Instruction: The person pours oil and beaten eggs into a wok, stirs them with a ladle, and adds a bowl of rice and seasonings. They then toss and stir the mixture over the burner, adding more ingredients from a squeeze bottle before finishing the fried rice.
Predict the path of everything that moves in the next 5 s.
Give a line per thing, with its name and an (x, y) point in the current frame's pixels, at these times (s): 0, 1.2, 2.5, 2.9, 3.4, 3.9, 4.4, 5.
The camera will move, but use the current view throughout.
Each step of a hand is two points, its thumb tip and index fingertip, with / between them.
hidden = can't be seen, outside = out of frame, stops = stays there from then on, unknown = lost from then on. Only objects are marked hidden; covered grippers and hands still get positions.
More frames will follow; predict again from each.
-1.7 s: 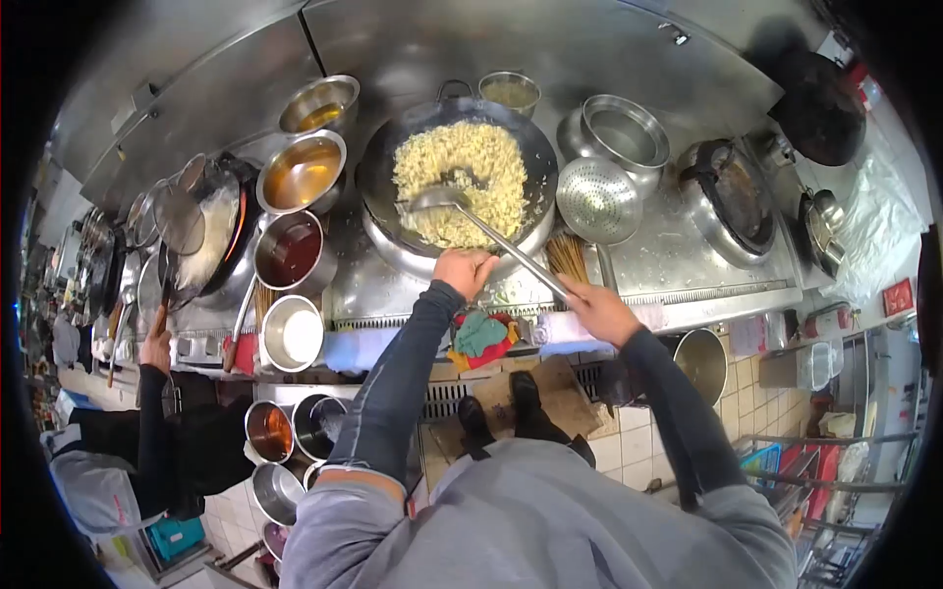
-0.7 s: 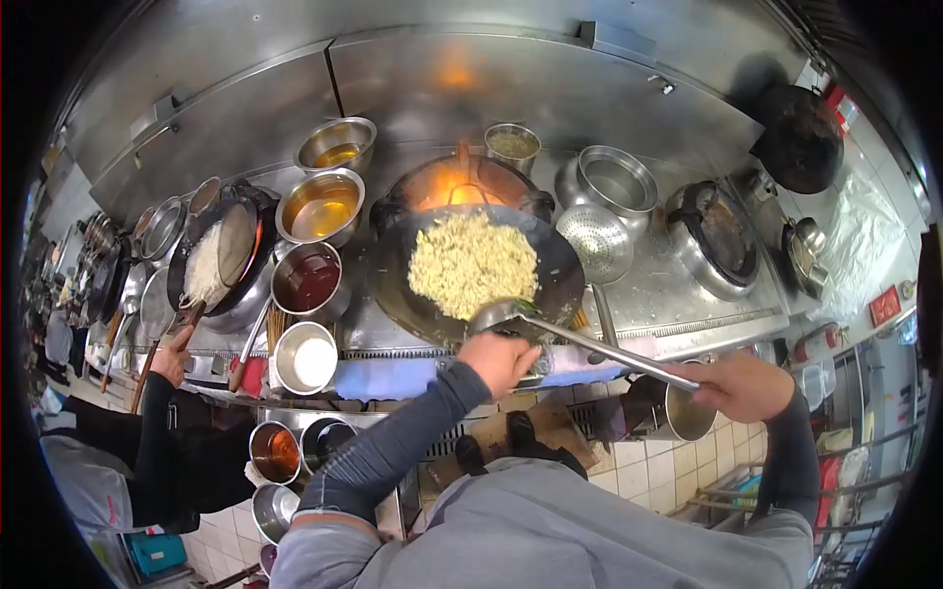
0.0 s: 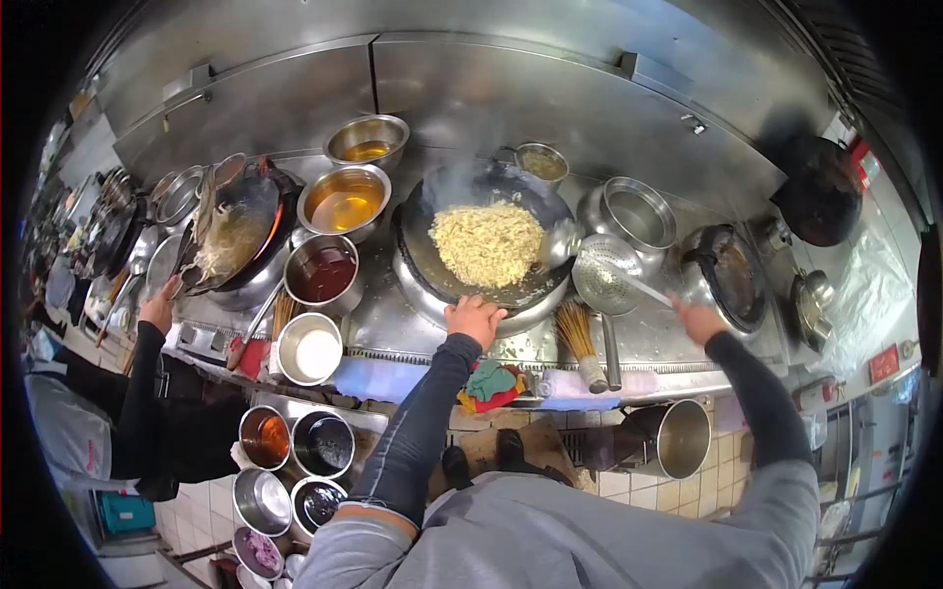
large black wok with fried rice: (488, 239) (499, 290) (494, 239) (498, 243) (498, 243) (500, 236) (501, 236) (493, 235)
long steel ladle: (616, 272) (616, 371) (603, 229) (549, 260) (547, 269) (520, 265) (611, 281) (557, 267)
green cloth: (489, 380) (489, 380) (489, 380) (505, 382) (492, 321) (469, 307) (471, 308) (479, 310)
left hand: (503, 312)/(494, 311) (546, 365)/(529, 368) (522, 315)/(512, 315) (502, 398)/(496, 366) (472, 294)/(494, 309) (474, 298)/(474, 301) (472, 297)/(473, 299) (477, 292)/(480, 303)
right hand: (679, 316)/(668, 290) (704, 443)/(687, 400) (669, 359)/(666, 310) (591, 325)/(578, 308) (602, 325)/(597, 306) (554, 320)/(556, 310) (653, 322)/(648, 305) (595, 309)/(591, 297)

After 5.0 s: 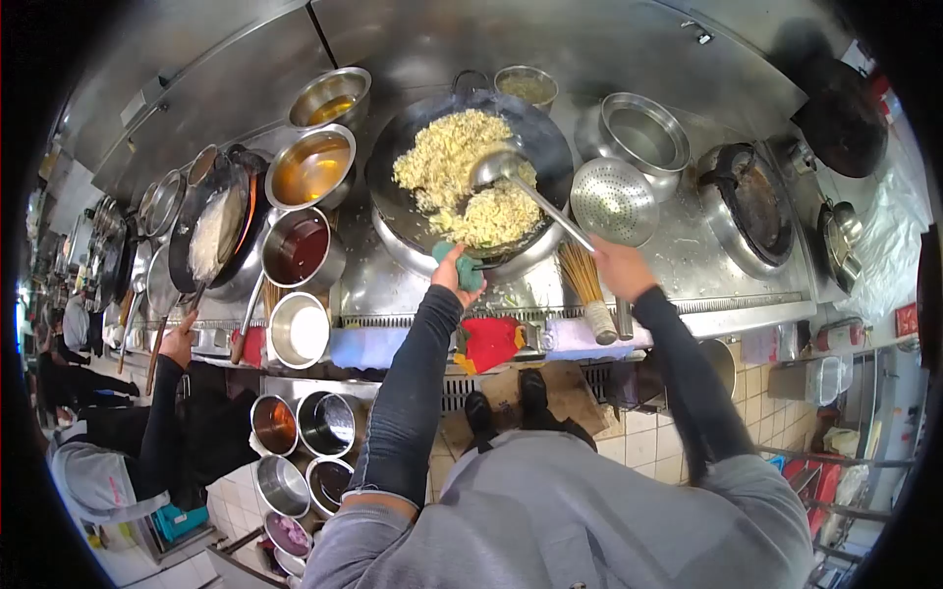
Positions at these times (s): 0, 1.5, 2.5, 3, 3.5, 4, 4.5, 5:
large black wok with fried rice: (469, 177) (471, 202) (465, 173) (472, 172) (467, 213) (475, 196) (476, 227) (472, 201)
long steel ladle: (545, 206) (538, 296) (516, 232) (502, 246) (559, 309) (548, 318) (513, 232) (531, 278)
green cloth: (461, 265) (482, 292) (444, 261) (458, 269) (480, 304) (473, 301) (480, 344) (476, 290)
left hand: (458, 244)/(464, 254) (484, 276)/(495, 279) (449, 247)/(448, 251) (466, 249)/(477, 256) (480, 282)/(487, 291) (474, 278)/(479, 287) (489, 328)/(496, 326) (482, 280)/(489, 286)
right hand: (594, 252)/(589, 237) (616, 374)/(594, 328) (577, 284)/(572, 263) (557, 295)/(555, 276) (649, 388)/(632, 344) (619, 394)/(605, 346) (571, 314)/(561, 270) (613, 346)/(590, 308)

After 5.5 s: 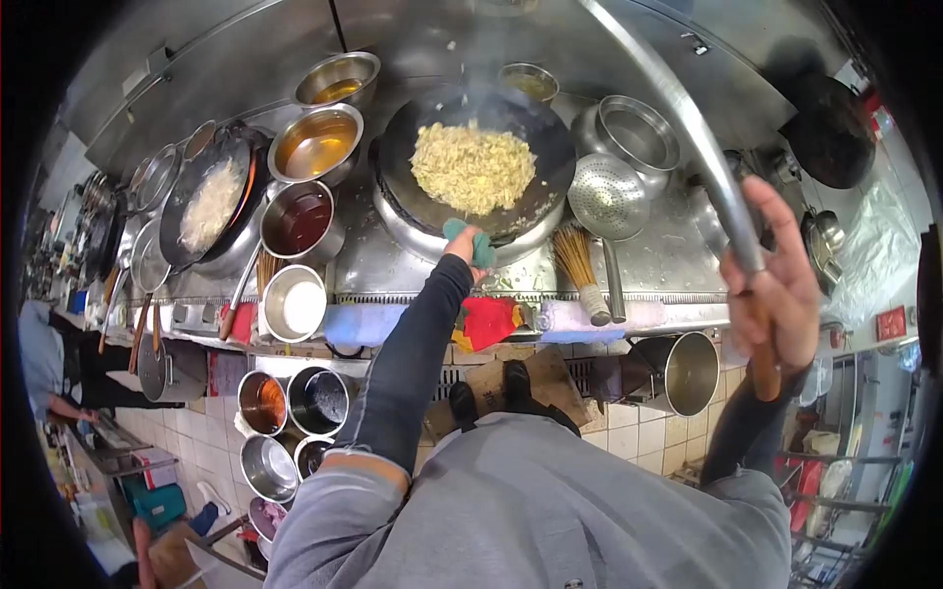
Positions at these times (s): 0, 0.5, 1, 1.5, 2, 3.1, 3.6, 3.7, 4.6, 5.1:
large black wok with fried rice: (476, 165) (475, 162) (475, 162) (475, 162) (475, 162) (478, 161) (473, 163) (473, 163) (474, 165) (478, 217)
long steel ladle: (681, 110) (533, 171) (508, 205) (553, 131) (550, 70) (668, 100) (554, 173) (502, 166) (507, 172) (583, 313)
green cloth: (471, 243) (433, 372) (443, 393) (426, 406) (434, 475) (469, 244) (471, 241) (472, 242) (472, 244) (482, 321)
left hand: (477, 222)/(480, 234) (419, 349)/(449, 359) (442, 378)/(452, 386) (438, 393)/(431, 391) (440, 461)/(440, 470) (472, 230)/(473, 233) (474, 229)/(478, 231) (474, 228)/(477, 231) (478, 224)/(481, 232) (488, 305)/(492, 309)
right hand: (758, 270)/(752, 184) (563, 196)/(562, 188) (547, 265)/(545, 246) (572, 217)/(580, 192) (539, 83)/(541, 86) (659, 132)/(655, 130) (558, 202)/(554, 194) (513, 193)/(504, 194) (534, 229)/(537, 206) (670, 383)/(659, 349)

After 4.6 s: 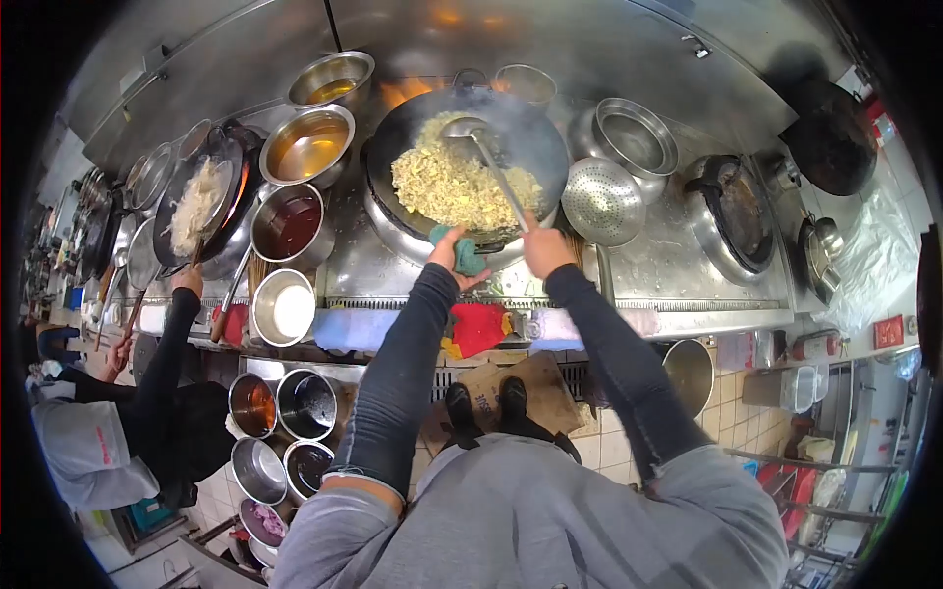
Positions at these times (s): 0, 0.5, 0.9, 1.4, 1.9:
large black wok with fried rice: (466, 169) (467, 223) (468, 225) (477, 195) (472, 203)
long steel ladle: (498, 177) (570, 327) (519, 215) (548, 269) (586, 242)
green cloth: (461, 250) (469, 330) (470, 340) (476, 278) (476, 312)
left hand: (467, 231)/(470, 238) (475, 314)/(479, 318) (478, 331)/(480, 328) (480, 258)/(488, 265) (484, 306)/(475, 301)
right hand: (525, 236)/(528, 212) (658, 400)/(647, 364) (568, 286)/(568, 258) (615, 329)/(595, 293) (603, 321)/(605, 296)

